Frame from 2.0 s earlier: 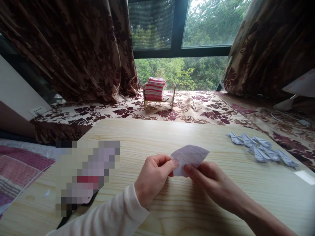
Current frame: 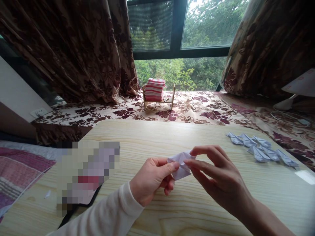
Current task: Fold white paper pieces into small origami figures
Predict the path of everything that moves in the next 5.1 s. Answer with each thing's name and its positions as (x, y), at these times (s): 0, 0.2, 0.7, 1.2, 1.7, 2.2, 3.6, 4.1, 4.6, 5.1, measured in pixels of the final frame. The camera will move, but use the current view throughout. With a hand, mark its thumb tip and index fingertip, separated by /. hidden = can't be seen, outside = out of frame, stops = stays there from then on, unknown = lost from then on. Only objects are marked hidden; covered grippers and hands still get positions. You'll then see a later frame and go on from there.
white origami paper: (181, 165) (181, 164) (181, 169) (178, 173) (181, 175) (181, 176) (180, 174) (180, 175) (182, 175) (183, 176)
left hand: (184, 162)/(179, 174) (184, 162)/(181, 174) (181, 169)/(181, 180) (174, 179)/(179, 182) (177, 183)/(183, 176) (178, 185)/(182, 172) (179, 185)/(181, 175) (178, 185)/(181, 176) (179, 183)/(183, 171) (181, 184)/(183, 169)
right hand: (195, 165)/(184, 164) (194, 165)/(184, 164) (191, 165)/(184, 166) (184, 172)/(178, 175) (183, 170)/(180, 174) (184, 172)/(180, 173) (185, 182)/(184, 189) (191, 192)/(179, 188) (198, 197)/(180, 183) (205, 188)/(183, 182)

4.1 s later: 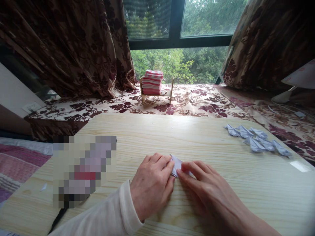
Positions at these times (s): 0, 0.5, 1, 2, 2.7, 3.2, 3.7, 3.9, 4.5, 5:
white origami paper: (177, 166) (178, 166) (180, 167) (185, 168) (179, 166) (183, 159) (182, 158) (182, 160) (182, 163) (183, 164)
left hand: (174, 176)/(178, 168) (175, 174)/(180, 163) (177, 175)/(180, 161) (177, 175)/(179, 164) (172, 165)/(176, 163) (178, 160)/(177, 164) (180, 153)/(179, 159) (180, 157)/(179, 168) (181, 156)/(178, 167) (177, 158)/(176, 169)
right hand: (186, 182)/(176, 178) (194, 187)/(176, 174) (200, 178)/(179, 173) (220, 186)/(203, 190) (188, 166)/(185, 159) (184, 154)/(184, 159) (182, 153)/(181, 155) (184, 152)/(181, 153) (185, 156)/(176, 156) (184, 154)/(177, 154)

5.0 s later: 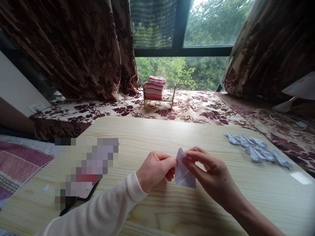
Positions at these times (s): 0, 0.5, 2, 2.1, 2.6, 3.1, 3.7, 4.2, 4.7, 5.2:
white origami paper: (184, 170) (180, 170) (186, 162) (186, 162) (187, 164) (187, 166) (189, 169) (191, 170) (186, 169) (185, 172)
left hand: (178, 164)/(176, 175) (175, 161)/(175, 170) (184, 165)/(187, 173) (184, 166)/(188, 172) (183, 164)/(186, 171) (181, 161)/(181, 175) (184, 163)/(182, 176) (184, 168)/(182, 177) (181, 165)/(180, 169) (180, 164)/(180, 170)
right hand: (184, 161)/(178, 160) (185, 165)/(174, 163) (185, 155)/(182, 162) (185, 156)/(182, 163) (186, 156)/(185, 162) (185, 158)/(183, 162) (186, 157)/(181, 164) (186, 157)/(180, 163) (185, 165)/(179, 165) (184, 164)/(180, 167)

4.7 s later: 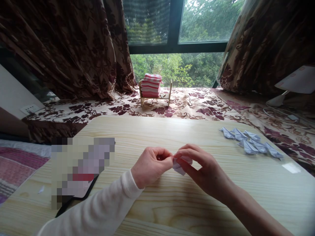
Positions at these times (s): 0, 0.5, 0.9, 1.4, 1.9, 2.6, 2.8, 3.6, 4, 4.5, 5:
white origami paper: (181, 165) (180, 167) (179, 167) (179, 166) (179, 164) (178, 162) (178, 164) (180, 163) (181, 160) (176, 153) (181, 156)
left hand: (176, 160)/(176, 165) (175, 160)/(175, 165) (175, 159)/(176, 165) (175, 159)/(176, 164) (175, 161)/(176, 163) (172, 160)/(174, 167) (171, 159)/(172, 167) (172, 157)/(176, 166) (173, 154)/(176, 163) (174, 149)/(174, 161) (177, 154)/(173, 168)
right hand: (180, 160)/(174, 160) (179, 159)/(175, 162) (180, 160)/(176, 163) (179, 158)/(175, 163) (180, 159)/(179, 154) (178, 159)/(177, 164) (178, 160)/(176, 165) (180, 156)/(179, 161) (187, 143)/(184, 157) (181, 150)/(181, 163) (185, 149)/(189, 165)

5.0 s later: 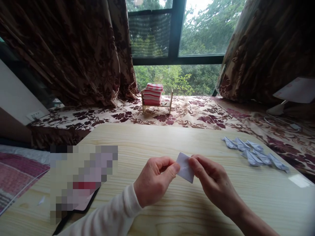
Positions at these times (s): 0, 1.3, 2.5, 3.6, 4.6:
white origami paper: (185, 167) (185, 166) (185, 168) (179, 163) (182, 165)
left hand: (181, 165)/(178, 180) (178, 163)/(176, 176) (181, 167)/(173, 180) (174, 162)/(169, 174) (181, 170)/(182, 182)
right hand: (189, 160)/(194, 177) (191, 160)/(191, 175) (193, 155)/(199, 172) (188, 157)/(191, 172) (181, 167)/(182, 179)

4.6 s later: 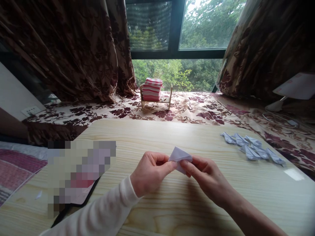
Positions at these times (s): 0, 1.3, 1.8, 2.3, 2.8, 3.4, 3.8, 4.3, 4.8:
white origami paper: (180, 159) (181, 164) (184, 171) (187, 166) (184, 168) (178, 158) (180, 160) (174, 156) (175, 157)
left hand: (180, 164)/(180, 175) (179, 162)/(180, 170) (177, 164)/(176, 177) (175, 160)/(174, 169) (178, 163)/(177, 172) (173, 154)/(172, 163) (173, 157)/(176, 164) (175, 159)/(176, 162) (180, 162)/(182, 163)
right hand: (179, 161)/(180, 173) (180, 158)/(180, 168) (181, 157)/(182, 169) (186, 152)/(185, 161) (185, 153)/(185, 164) (186, 152)/(184, 164) (186, 153)/(187, 167) (188, 153)/(183, 152) (183, 161)/(178, 154)

